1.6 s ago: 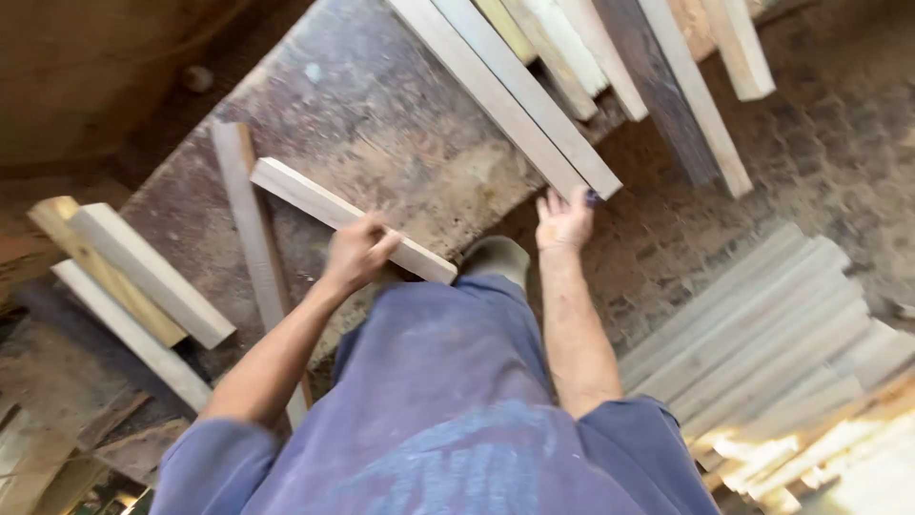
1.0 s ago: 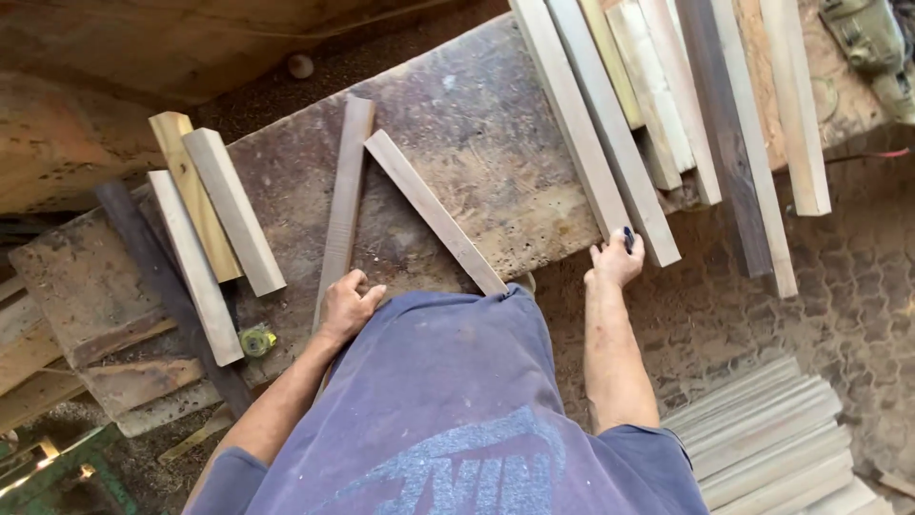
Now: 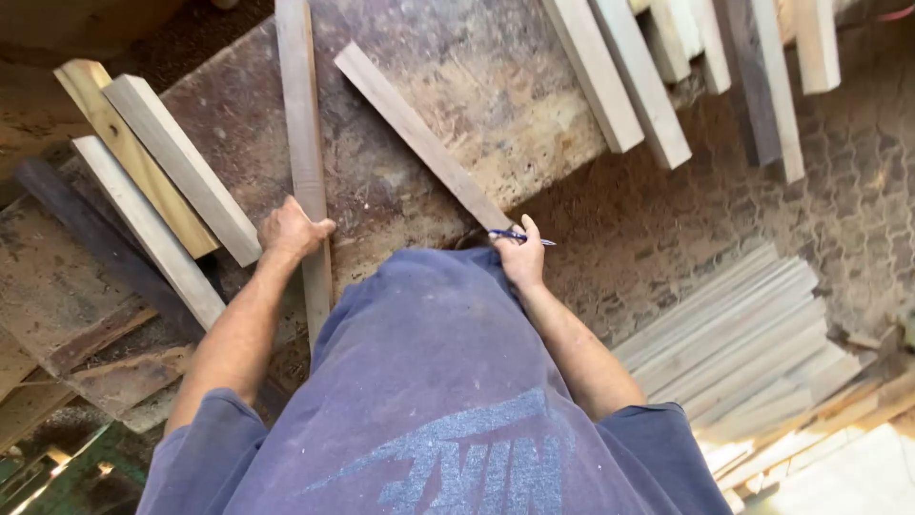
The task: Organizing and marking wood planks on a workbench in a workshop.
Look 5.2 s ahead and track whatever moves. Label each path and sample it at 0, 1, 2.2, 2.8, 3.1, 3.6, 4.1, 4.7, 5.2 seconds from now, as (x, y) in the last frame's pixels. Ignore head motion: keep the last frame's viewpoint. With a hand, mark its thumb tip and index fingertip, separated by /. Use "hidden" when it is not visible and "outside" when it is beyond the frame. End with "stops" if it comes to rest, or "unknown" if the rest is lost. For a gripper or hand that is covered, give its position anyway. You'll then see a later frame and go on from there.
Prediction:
short pinkish wood plank: (426, 143) (433, 115) (388, 167) (372, 196) (341, 193) (349, 195) (345, 194) (350, 208) (350, 208)
long grey-brown wood plank: (307, 179) (323, 208) (384, 53) (348, 70) (348, 70) (348, 70) (348, 70) (350, 79) (370, 83)
blue ballpoint pen: (520, 237) (477, 179) (448, 209) (588, 163) (604, 88) (610, 74) (614, 76) (572, 4) outside
left hand: (325, 225)/(296, 216) (344, 247)/(324, 244) (373, 91)/(367, 72) (367, 211)/(342, 222) (382, 203)/(350, 218) (375, 207)/(352, 217) (368, 208)/(347, 222) (325, 168)/(294, 149) (304, 170)/(305, 149)
right hand: (490, 237)/(525, 217) (461, 195)/(472, 154) (435, 234)/(433, 190) (555, 173)/(572, 135) (576, 106)/(587, 67) (597, 91)/(606, 75) (597, 98)/(609, 75) (537, 33)/outside (552, 10)/outside

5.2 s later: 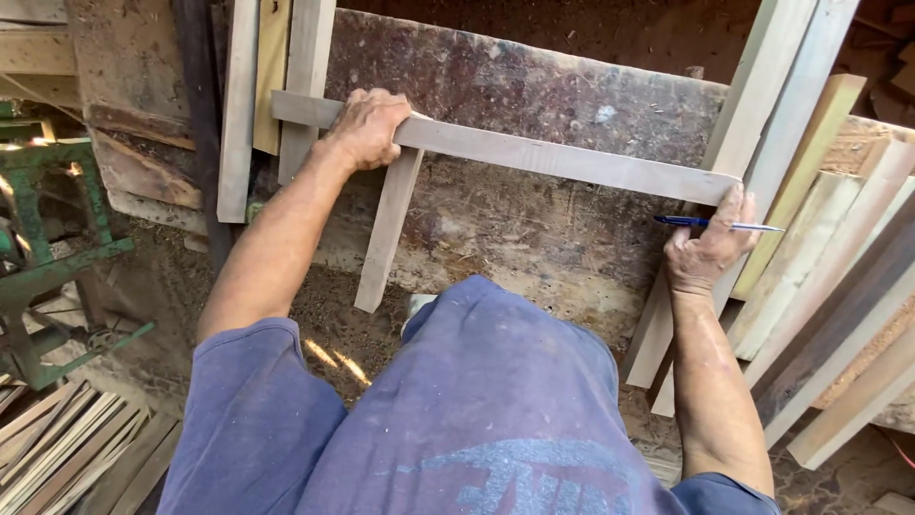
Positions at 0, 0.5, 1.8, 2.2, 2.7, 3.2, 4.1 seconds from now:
short pinkish wood plank: (390, 217) (389, 193) (374, 201) stops
long grey-brown wood plank: (503, 149) (488, 128) (488, 128) (479, 144) (509, 152) (497, 165) (497, 165)
short thick beige wood plank: (306, 79) (306, 79) (306, 79) (306, 79) (306, 79) (306, 79) (381, 59)
blue ballpoint pen: (715, 223) (725, 211) (715, 219) (705, 227) (724, 231) (722, 244) (698, 451)
left hand: (390, 143)/(407, 128) (397, 216)/(372, 211) (363, 196)/(337, 194) (370, 139)/(369, 119) (385, 136)/(390, 125) (338, 90)/(318, 85) (358, 52)/(360, 32)
right hand: (695, 232)/(734, 187) (702, 221)/(749, 175) (687, 225)/(735, 183) (683, 233)/(730, 192) (698, 238)/(746, 198) (696, 236)/(748, 214) (692, 426)/(698, 436)

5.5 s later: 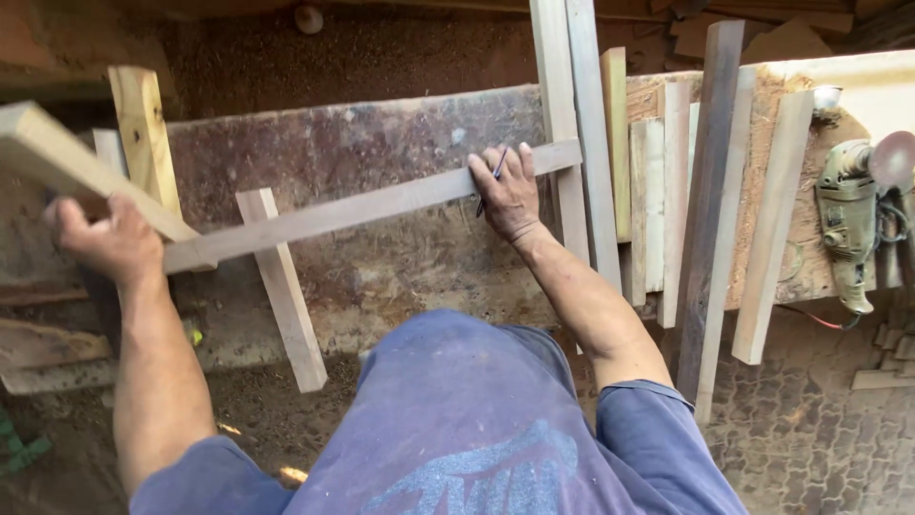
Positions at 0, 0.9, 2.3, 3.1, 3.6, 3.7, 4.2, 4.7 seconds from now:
long grey-brown wood plank: (375, 205) (403, 188) (409, 145) (410, 163) stops
short thick beige wood plank: (100, 179) outside outside outside (436, 81) (451, 99) (404, 169) (387, 287)
blue ballpoint pen: (490, 182) (557, 152) (578, 114) (591, 158) (595, 258) (596, 259) (619, 269) (640, 372)
left hand: (107, 199)/(97, 206) outside outside (372, 16)/(364, 4) (423, 65)/(407, 63) (435, 79)/(423, 70) (387, 148)/(375, 133) (390, 261)/(382, 234)
right hand: (481, 173)/(474, 156) (531, 157)/(539, 121) (560, 113)/(559, 80) (564, 149)/(584, 119) (569, 254)/(589, 229) (573, 257)/(590, 231) (587, 264)/(616, 238) (626, 358)/(641, 363)

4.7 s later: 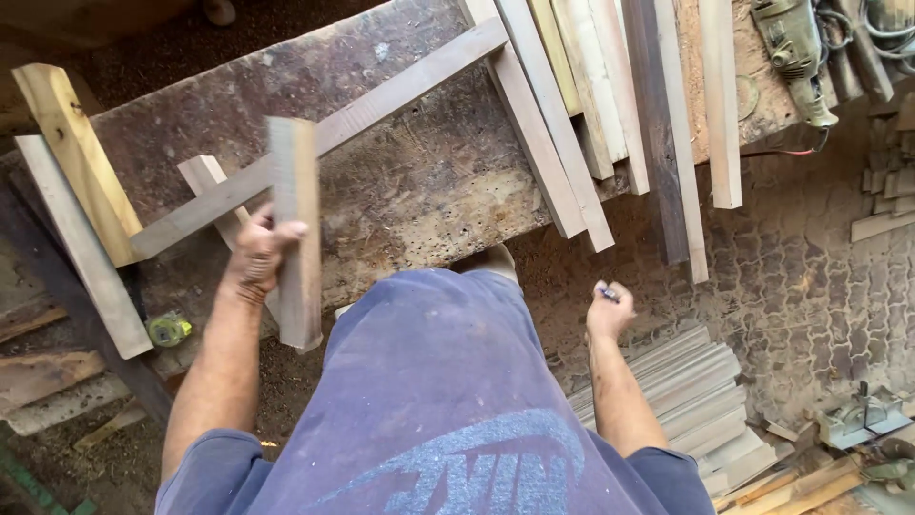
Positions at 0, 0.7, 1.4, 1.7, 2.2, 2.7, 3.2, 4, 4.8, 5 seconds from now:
short pinkish wood plank: (232, 222) (232, 222) (232, 222) (232, 222) (232, 222) (232, 222) (232, 222) (514, 154) (570, 120) (570, 120)
long grey-brown wood plank: (329, 133) (329, 133) (329, 133) (312, 144) (386, 147) (587, 154) (562, 161) stops
short thick beige wood plank: (296, 232) (370, 305) outside (25, 311) (25, 311) (25, 311) (25, 311) (25, 311) (77, 292) (98, 265)
short yellow wood plank: (79, 164) (79, 164) (79, 164) (79, 164) (79, 164) (79, 164) (79, 164) (79, 164) (100, 175) (145, 159)
short whitish wood plank: (83, 246) (83, 246) (83, 246) (83, 246) (83, 246) (83, 246) (83, 246) (83, 246) (111, 232) (139, 211)
blue ballpoint pen: (609, 293) (576, 302) (545, 311) (549, 328) (577, 337) (602, 345) hidden hidden (568, 301) (568, 295)
left hand: (310, 226)/(299, 208) (400, 297)/(399, 278) (62, 277)/(50, 264) (221, 228)/(177, 206) (337, 258)/(319, 232) (610, 219)/(581, 212) (332, 291)/(336, 302) (509, 254)/(496, 244) (164, 232)/(111, 222) (198, 226)/(138, 203)
right hand: (592, 285)/(606, 284) (536, 355)/(536, 357) (530, 311)/(537, 305) (529, 329)/(544, 321) (524, 350)/(529, 343) (590, 337)/(599, 336) (564, 329)/(574, 328) (589, 331)/(591, 330) (559, 309)/(560, 297) (558, 300)/(561, 291)

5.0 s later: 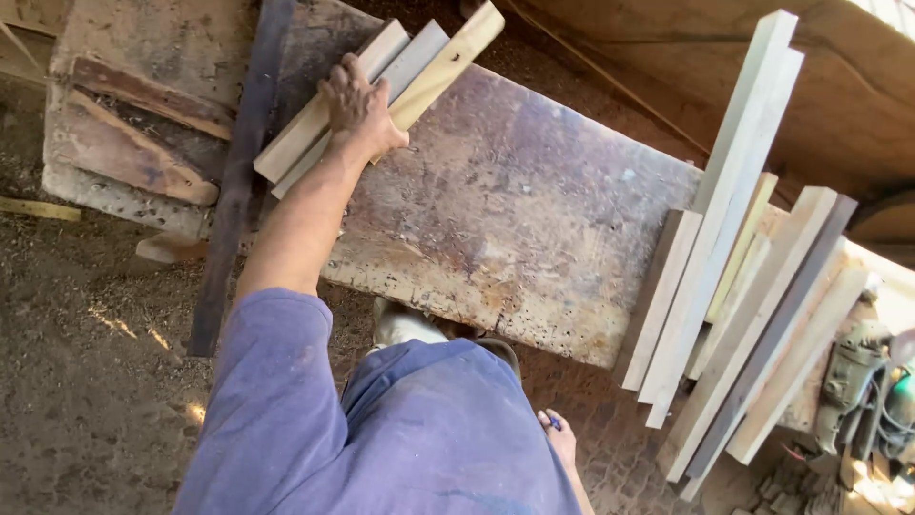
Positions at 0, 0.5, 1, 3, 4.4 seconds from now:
short thick beige wood plank: (329, 103) (368, 125) (584, 278) (546, 242) (546, 242)
short yellow wood plank: (436, 77) (475, 127) (660, 261) (598, 233) (598, 233)
short whitish wood plank: (377, 94) (418, 127) (607, 283) (564, 262) (564, 262)
blue ballpoint pen: (552, 421) (534, 470) (528, 484) (638, 324) outside
left hand: (396, 142)/(376, 87) (439, 177)/(424, 105) (644, 307)/(611, 259) unknown
right hand: (544, 419)/(546, 414) (523, 463)/(527, 459) (498, 481)/(506, 477) (641, 310)/(636, 305) outside

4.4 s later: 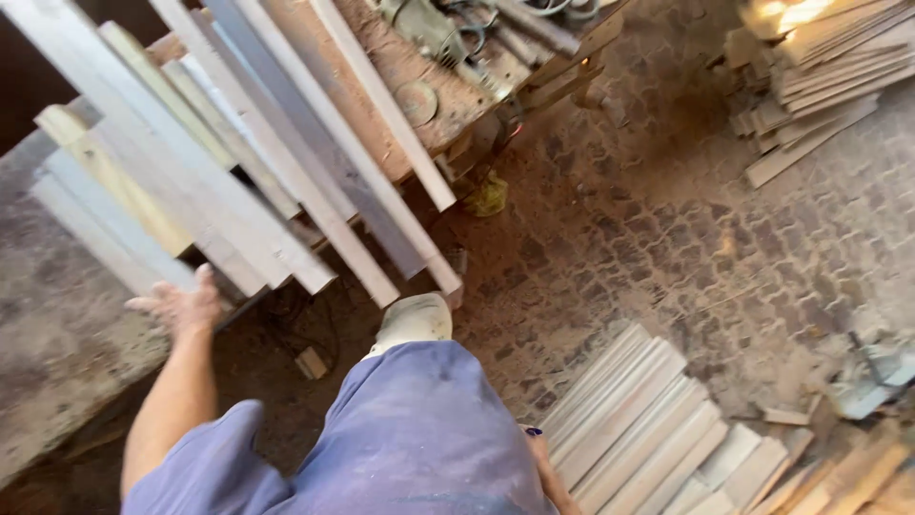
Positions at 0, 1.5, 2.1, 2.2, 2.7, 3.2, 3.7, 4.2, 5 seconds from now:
blue ballpoint pen: (533, 431) (499, 237) (476, 236) (469, 240) (362, 322) (227, 485) (205, 440) (268, 461) (97, 396)
left hand: (198, 262)/(159, 289) (407, 467)/(408, 476) (476, 433)/(483, 444) (468, 443)/(477, 455) (467, 475)/(472, 488) (349, 487)/(357, 491) outside outside (155, 461)/(155, 435)
right hand: (523, 422)/(523, 434) (486, 245)/(493, 247) (474, 257)/(478, 253) (470, 254)/(472, 254) (357, 336)/(358, 333) (227, 502)/(226, 497) (193, 459)/(214, 450) (253, 467)/(265, 457) (48, 419)/(82, 357)

